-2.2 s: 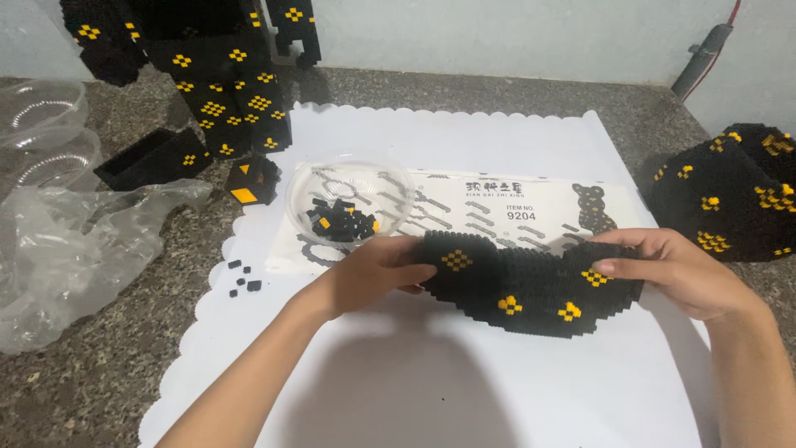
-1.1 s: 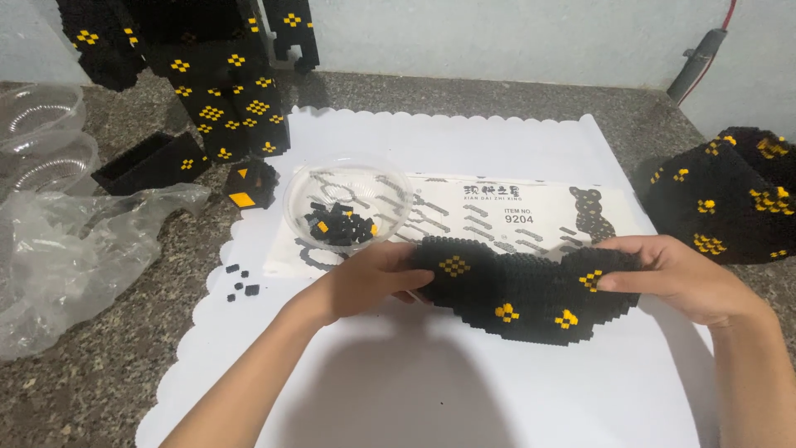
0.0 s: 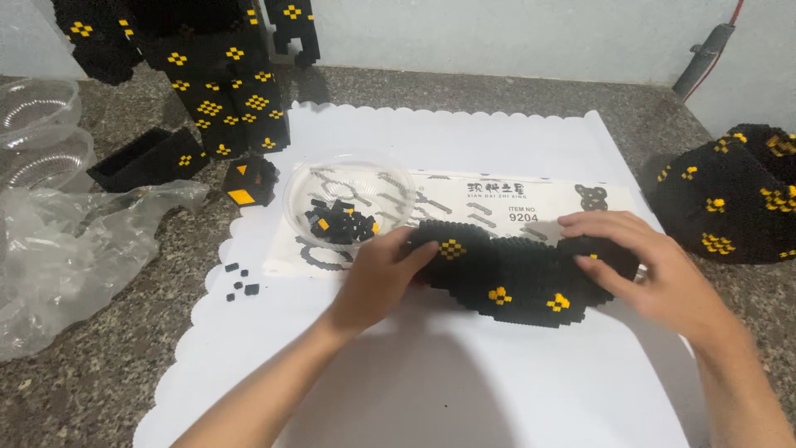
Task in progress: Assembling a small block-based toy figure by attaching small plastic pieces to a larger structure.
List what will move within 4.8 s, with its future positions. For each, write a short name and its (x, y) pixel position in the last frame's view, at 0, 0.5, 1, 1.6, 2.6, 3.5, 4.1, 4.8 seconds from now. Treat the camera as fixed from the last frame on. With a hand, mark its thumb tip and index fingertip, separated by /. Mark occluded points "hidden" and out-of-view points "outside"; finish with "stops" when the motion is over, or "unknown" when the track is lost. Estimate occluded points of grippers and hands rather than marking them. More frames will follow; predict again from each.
black and yellow block bear head piece with ears: (522, 274) (518, 269) (524, 270) (523, 272) (522, 300) (522, 322) (522, 323) (506, 324)
left hand: (435, 245)/(412, 267) (435, 243)/(421, 267) (432, 244)/(413, 263) (432, 245)/(400, 264) (453, 282)/(451, 254) (451, 325)/(435, 307) (402, 289)/(421, 290) (499, 280)/(503, 287)
right hand: (580, 263)/(564, 235) (556, 321)/(562, 228) (614, 292)/(632, 185) (588, 256)/(580, 229) (587, 276)/(570, 285) (578, 287)/(562, 294) (577, 309)/(565, 280) (532, 304)/(531, 287)

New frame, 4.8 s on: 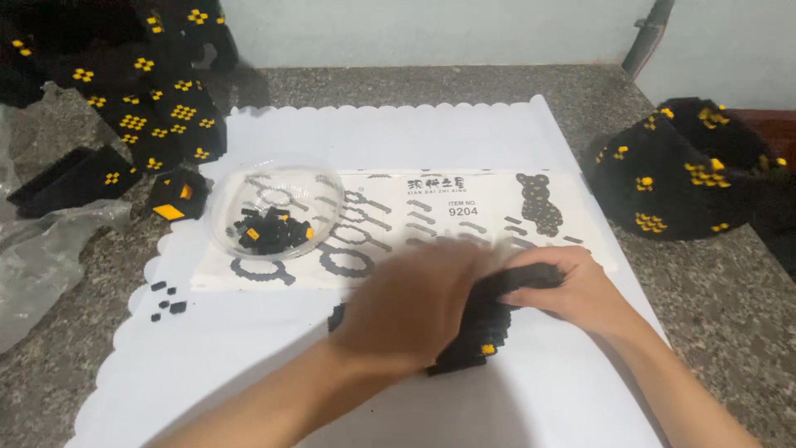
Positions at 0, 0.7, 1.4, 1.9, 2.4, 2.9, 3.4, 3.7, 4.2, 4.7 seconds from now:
black and yellow block bear head piece with ears: (479, 321) (474, 291) (494, 291) (502, 283) (502, 277) stops
small white plastic hammer tool: (479, 253) (395, 199) hidden hidden hidden hidden hidden hidden hidden hidden
left hand: (460, 278)/(467, 286) (386, 212)/(390, 200) (373, 257)/(404, 260) (384, 242)/(403, 239) (385, 239)/(401, 230) (389, 240)/(396, 235) (389, 238)/(394, 233) (385, 237)/(393, 232) (389, 240)/(397, 227) (392, 247)/(395, 233)
right hand: (504, 300)/(503, 283) (531, 274)/(528, 247) (553, 274)/(553, 248) (561, 269)/(557, 245) (559, 265)/(556, 245) (561, 266)/(554, 237) (564, 266)/(558, 232) (588, 264)/(639, 295) (599, 273)/(572, 223) (601, 269)/(572, 227)

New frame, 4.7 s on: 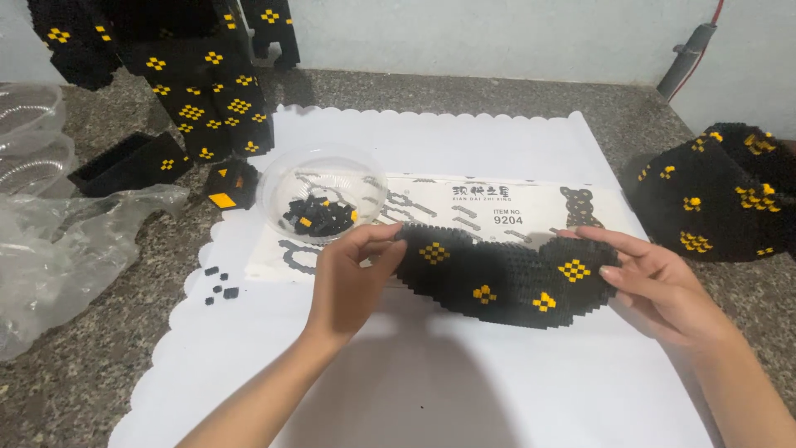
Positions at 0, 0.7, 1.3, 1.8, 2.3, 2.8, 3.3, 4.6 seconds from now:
black and yellow block bear head piece with ears: (505, 275) (505, 277) (515, 305) (524, 323) (530, 342) (534, 337) (535, 341) (521, 336)
left hand: (399, 247)/(403, 233) (406, 248)/(404, 236) (413, 277)/(425, 259) (425, 309)/(431, 286) (430, 329)/(434, 306) (435, 327)/(437, 303) (440, 336)/(437, 312) (453, 320)/(454, 302)
right hand: (605, 273)/(576, 231) (603, 263)/(575, 231) (620, 287)/(597, 247) (635, 317)/(608, 270) (644, 301)/(630, 299) (454, 325)/(451, 289) (464, 338)/(464, 295) (586, 283)/(559, 270)

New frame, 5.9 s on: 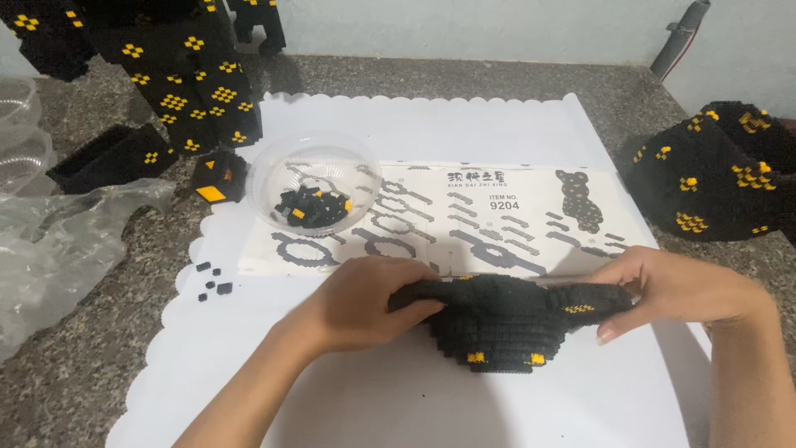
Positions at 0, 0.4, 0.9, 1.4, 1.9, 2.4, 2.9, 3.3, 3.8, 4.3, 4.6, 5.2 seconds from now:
left hand: (433, 305)/(435, 291) (424, 309)/(425, 298) (426, 313)/(426, 308) (418, 312)/(431, 304) (428, 324)/(439, 311) (336, 187)/(344, 194) (324, 240)/(328, 187) (324, 242)/(320, 177) (328, 240)/(326, 185) (328, 239)/(334, 194) (327, 239)/(330, 189) (326, 240)/(326, 192)
right hand: (597, 345)/(550, 316) (597, 346)/(559, 321) (594, 343)/(558, 316) (620, 370)/(551, 300) (618, 359)/(572, 325) (604, 311)/(561, 286) (568, 322)/(533, 287) (565, 317)/(533, 283) (656, 166)/(625, 177) (651, 166)/(629, 182) (646, 168)/(623, 184) (642, 171)/(621, 186)

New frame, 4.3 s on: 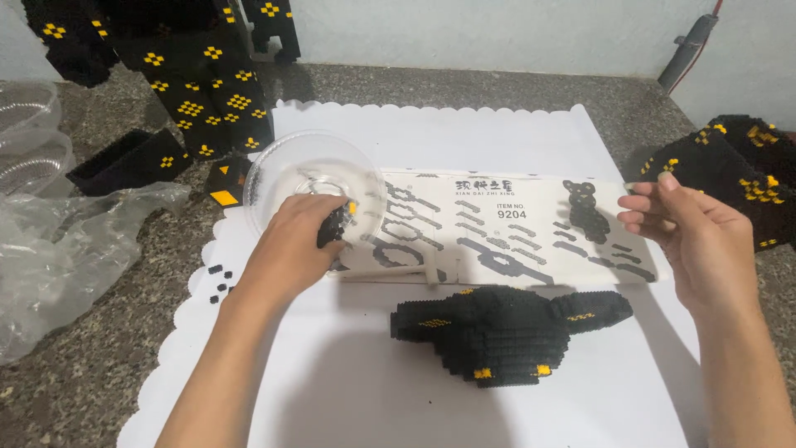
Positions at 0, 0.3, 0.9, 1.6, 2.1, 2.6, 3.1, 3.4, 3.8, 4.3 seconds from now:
left hand: (338, 244)/(344, 200) (337, 244)/(341, 195) (336, 245)/(337, 198) (333, 246)/(321, 185) (340, 250)/(308, 179) (336, 248)/(311, 177) (326, 241)/(328, 213) (329, 224)/(332, 209) (328, 223)/(332, 209) (331, 232)/(334, 211)

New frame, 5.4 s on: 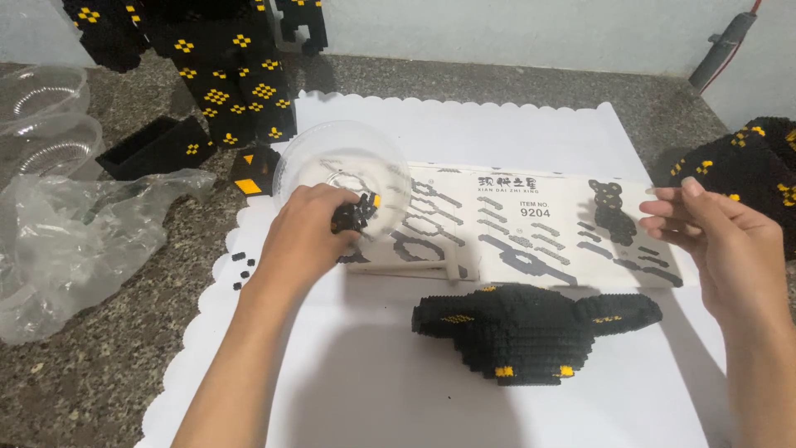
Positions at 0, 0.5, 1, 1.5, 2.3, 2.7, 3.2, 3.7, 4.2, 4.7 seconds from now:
clear plastic bowl of small bricks: (342, 183) (342, 183) (340, 184) (344, 187) (374, 209) (375, 212) (371, 202) (365, 194) (374, 195) (383, 193)
left hand: (350, 236)/(356, 201) (345, 237)/(357, 211) (344, 240)/(355, 209) (323, 235)/(358, 211) (311, 199)/(320, 197) (342, 223)/(362, 216) (340, 224)/(359, 223) (347, 230)/(363, 223) (356, 208)/(370, 199) (497, 309)/(518, 289)
right hand: (685, 183)/(661, 198) (685, 184)/(662, 197) (683, 185)/(661, 197) (688, 186)/(661, 197) (686, 185)/(658, 195) (685, 186)/(658, 196) (686, 185)/(664, 200) (687, 191)/(692, 186) (688, 188)/(684, 189) (518, 324)/(508, 323)

